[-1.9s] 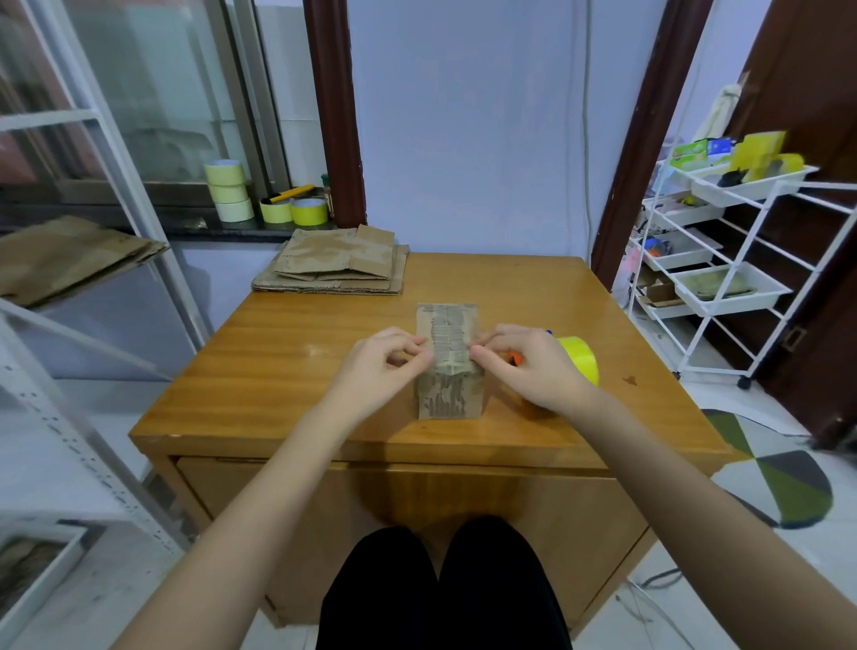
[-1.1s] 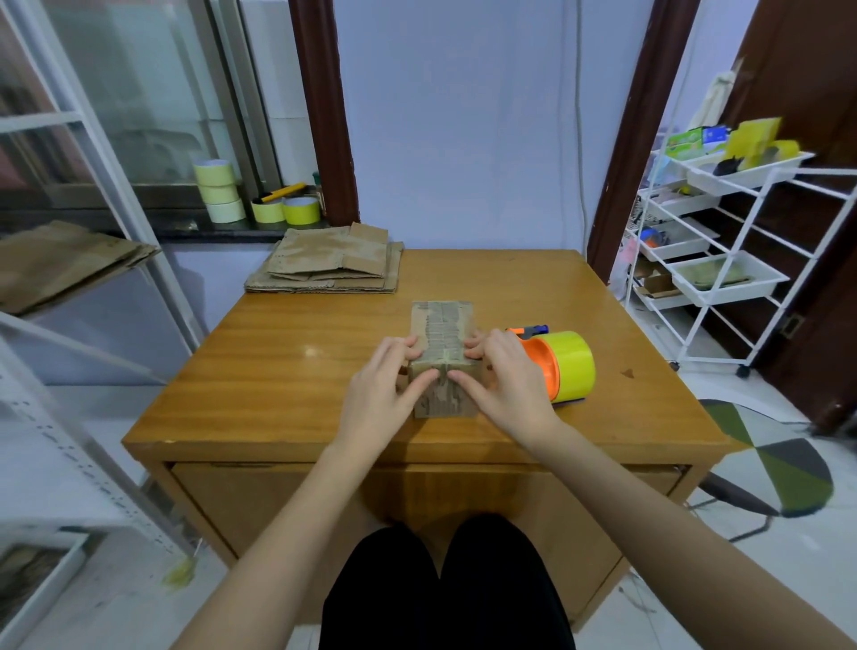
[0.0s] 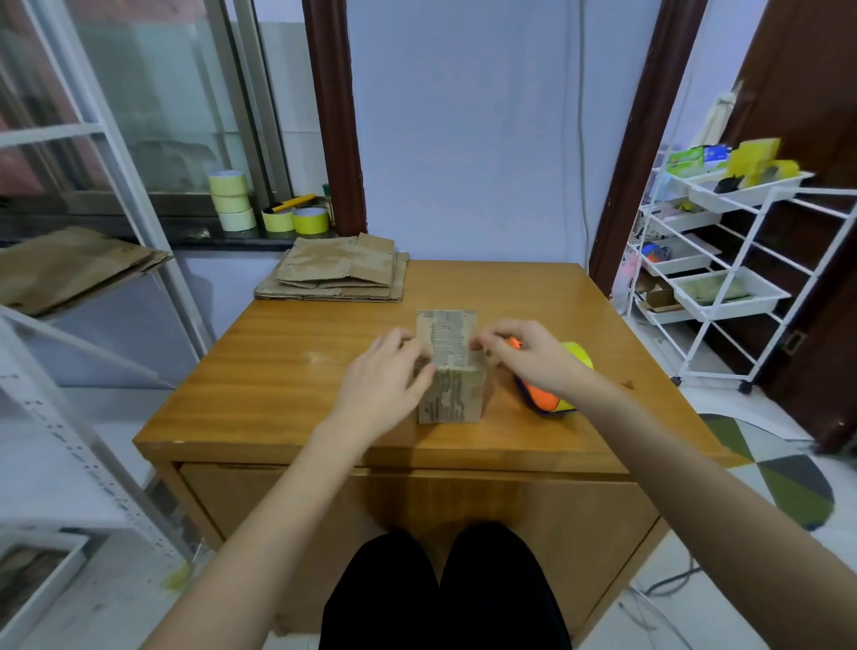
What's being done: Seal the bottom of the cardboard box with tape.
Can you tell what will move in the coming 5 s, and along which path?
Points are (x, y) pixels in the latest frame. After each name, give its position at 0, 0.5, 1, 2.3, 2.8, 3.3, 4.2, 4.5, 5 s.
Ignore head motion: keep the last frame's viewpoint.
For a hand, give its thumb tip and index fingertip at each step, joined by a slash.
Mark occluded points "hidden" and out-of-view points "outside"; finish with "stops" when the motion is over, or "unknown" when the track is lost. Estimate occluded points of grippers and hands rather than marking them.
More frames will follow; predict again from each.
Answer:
blue and orange tape dispenser with yellow roll: (552, 375) (552, 375) (552, 375) (552, 375) (552, 375) (558, 371) (597, 352) (613, 320) (575, 317)
left hand: (433, 358)/(429, 348) (468, 382)/(465, 368) (425, 371)/(419, 361) (424, 306)/(419, 294) (551, 425)/(542, 388) (560, 404)/(549, 390) (590, 247)/(599, 290) (475, 280)/(501, 287) (475, 329)/(495, 336)
right hand: (477, 339)/(470, 353) (417, 319)/(408, 313) (453, 323)/(472, 325) (500, 332)/(505, 328) (611, 400)/(600, 375) (583, 408)/(594, 407) (566, 383)/(599, 320) (560, 337)/(634, 290) (548, 311)/(617, 268)

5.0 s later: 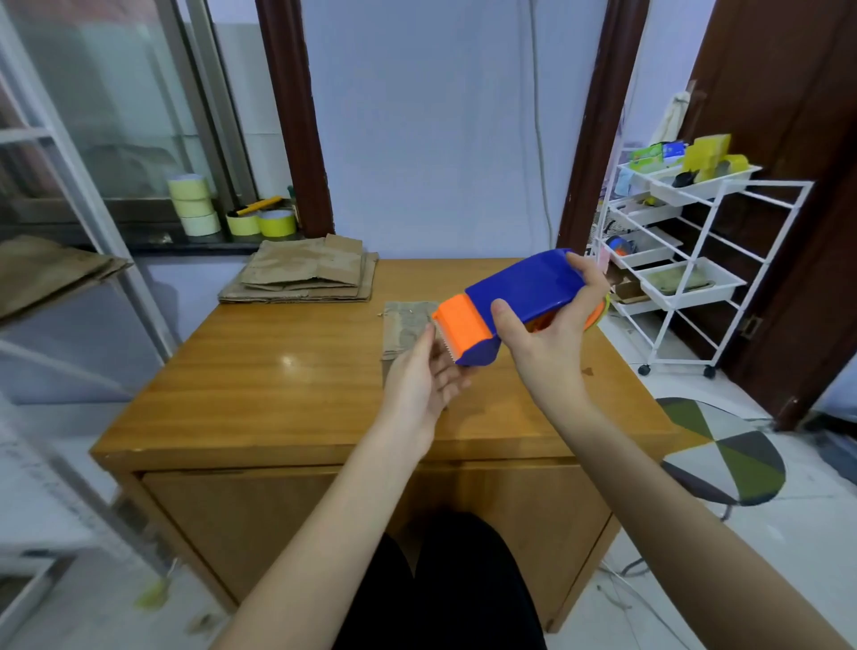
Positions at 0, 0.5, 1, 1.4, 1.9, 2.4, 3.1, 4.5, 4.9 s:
blue and orange tape dispenser with yellow roll: (521, 304) (508, 309) (514, 301) (508, 314) (548, 313) (545, 324) (530, 324) (520, 338) (518, 338)
left hand: (431, 322)/(453, 328) (430, 327)/(449, 342) (424, 317)/(443, 337) (421, 321)/(434, 347) (364, 328)/(376, 363) (356, 315)/(362, 352) (366, 323)/(365, 351) (363, 373)/(369, 372) (401, 386)/(376, 341)
right hand: (495, 300)/(559, 257) (483, 306)/(548, 272) (492, 300)/(552, 272) (484, 310)/(544, 283) (531, 305)/(587, 280) (519, 323)/(579, 296) (500, 326)/(551, 295) (491, 329)/(532, 309) (490, 332)/(532, 310)

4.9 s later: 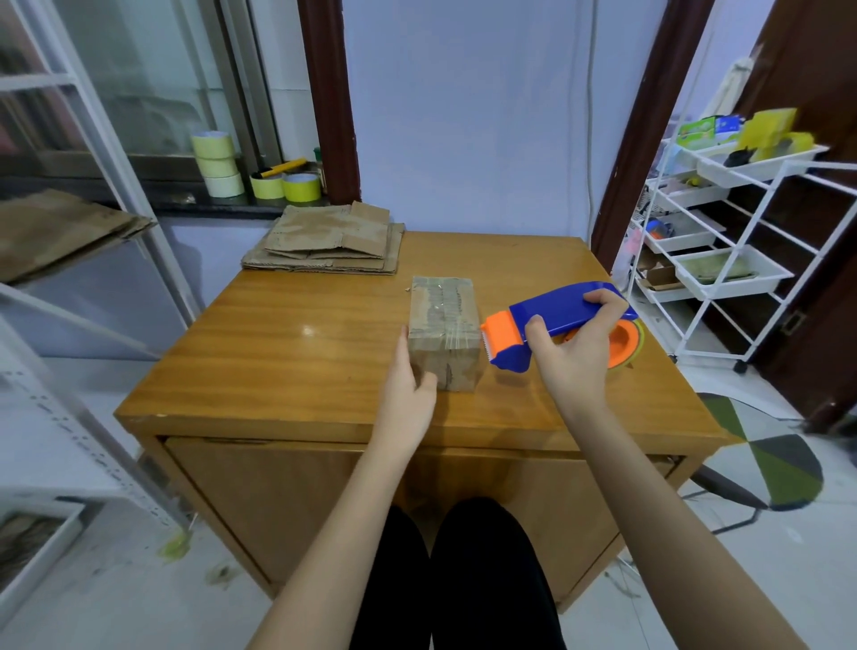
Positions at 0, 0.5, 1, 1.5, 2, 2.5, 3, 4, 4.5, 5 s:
blue and orange tape dispenser with yellow roll: (562, 326) (559, 328) (560, 330) (582, 322) (573, 303) (551, 290) (539, 333) (557, 294) (575, 300) (564, 329)
left hand: (430, 368)/(406, 319) (425, 353)/(434, 310) (441, 366)/(455, 324) (445, 351)/(454, 326) (445, 349)/(457, 327) (443, 358)/(457, 325) (455, 340)/(468, 301) (508, 353)/(477, 295) (495, 338)/(468, 301) (489, 333)/(467, 315)
right hand: (531, 316)/(580, 295) (533, 316)/(578, 295) (536, 318)/(582, 298) (566, 302)/(611, 292) (531, 291)/(571, 269) (503, 278)/(537, 254) (492, 320)/(525, 300) (531, 325)/(563, 258) (560, 348)/(574, 300) (565, 371)/(572, 367)

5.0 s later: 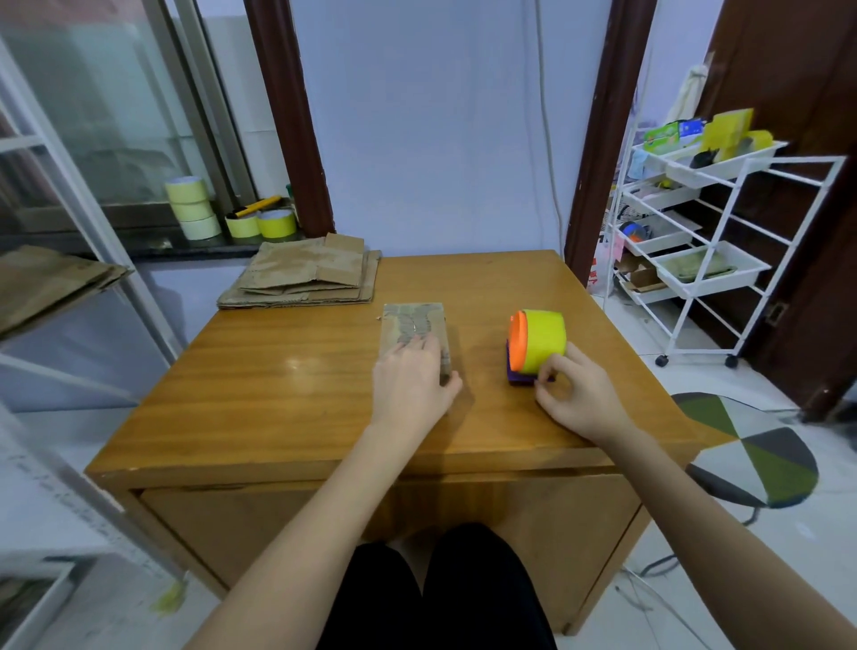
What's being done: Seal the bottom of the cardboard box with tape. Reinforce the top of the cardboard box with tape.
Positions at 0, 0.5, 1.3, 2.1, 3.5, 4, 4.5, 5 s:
left hand: (457, 357)/(435, 340) (450, 368)/(441, 330) (399, 396)/(404, 344) (393, 378)/(403, 349) (404, 354)/(405, 352) (406, 368)/(399, 359) (406, 374)/(401, 355) (417, 382)/(402, 356)
right hand: (539, 387)/(545, 383) (564, 366)/(568, 356) (442, 377)/(434, 353) (444, 378)/(437, 361) (435, 363)/(439, 365) (435, 363)/(447, 362) (424, 372)/(444, 361) (432, 380)/(444, 363)

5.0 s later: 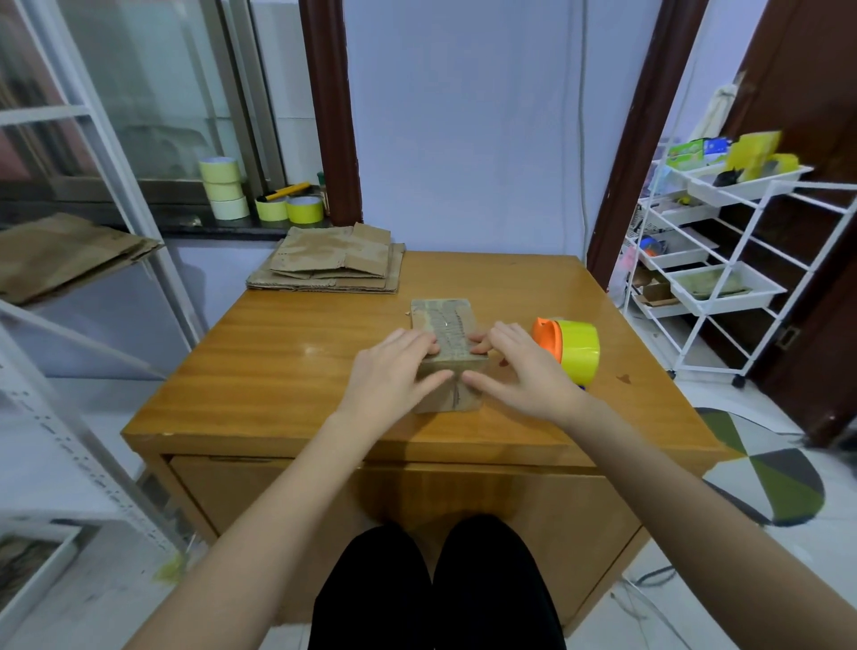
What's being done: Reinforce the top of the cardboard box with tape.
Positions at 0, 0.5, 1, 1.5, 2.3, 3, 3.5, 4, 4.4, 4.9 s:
small cardboard box: (446, 354) (446, 355) (457, 352) (462, 340) (460, 335) (445, 381) (448, 379) stops
left hand: (449, 371)/(435, 346) (431, 358)/(441, 339) (423, 397)/(463, 346) (460, 380)/(458, 316) (451, 386)/(458, 294) (423, 401)/(382, 338) (437, 365)/(440, 331) (438, 365)/(440, 335) (445, 350)/(444, 335) (439, 338)/(442, 326)
right hand: (466, 369)/(476, 355) (484, 360)/(478, 358) (499, 359)/(499, 336) (456, 406)/(505, 323) (459, 382)/(501, 290) (470, 383)/(479, 333) (485, 377)/(493, 331) (578, 390)/(595, 353) (547, 389)/(557, 365) (563, 368)/(571, 365)

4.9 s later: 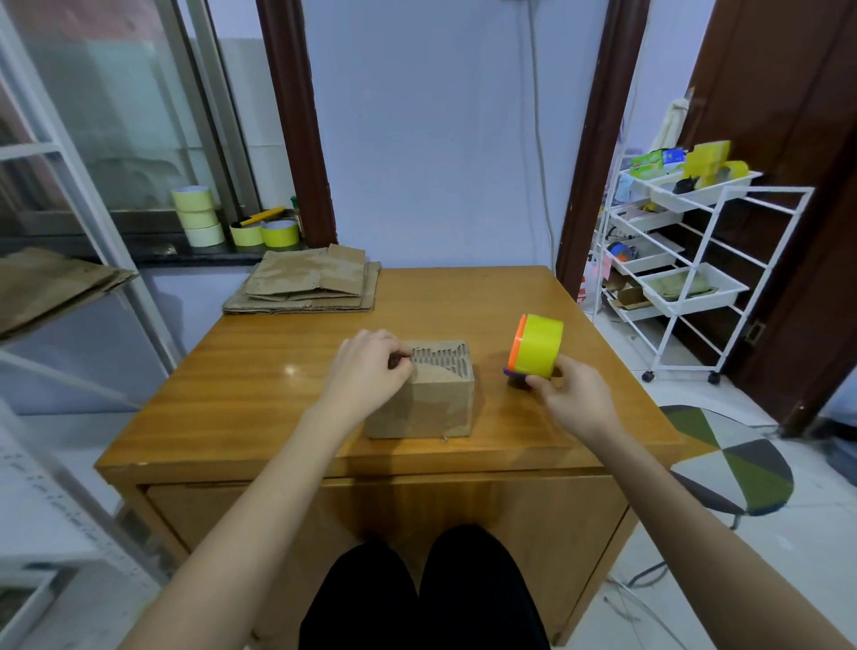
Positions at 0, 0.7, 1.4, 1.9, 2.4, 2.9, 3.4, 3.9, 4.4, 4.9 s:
blue and orange tape dispenser with yellow roll: (533, 350) (488, 281) (437, 284) (473, 282) (483, 271) (478, 269) (474, 273) (478, 275) (474, 281) (501, 277)
left hand: (408, 352)/(411, 340) (486, 299)/(491, 283) (406, 224)/(427, 235) (401, 218)/(422, 227) (400, 295)/(431, 306) (400, 297)/(419, 305) (401, 304)/(401, 311) (411, 328)/(422, 330) (407, 307)/(411, 323) (327, 315)/(335, 343)
right hand: (530, 373)/(538, 370) (489, 295)/(502, 286) (430, 325)/(430, 255) (439, 307)/(451, 261) (454, 276)/(512, 225) (437, 279)/(518, 216) (424, 278)/(505, 219) (433, 284)/(510, 234) (432, 290)/(506, 244) (460, 267)/(533, 231)

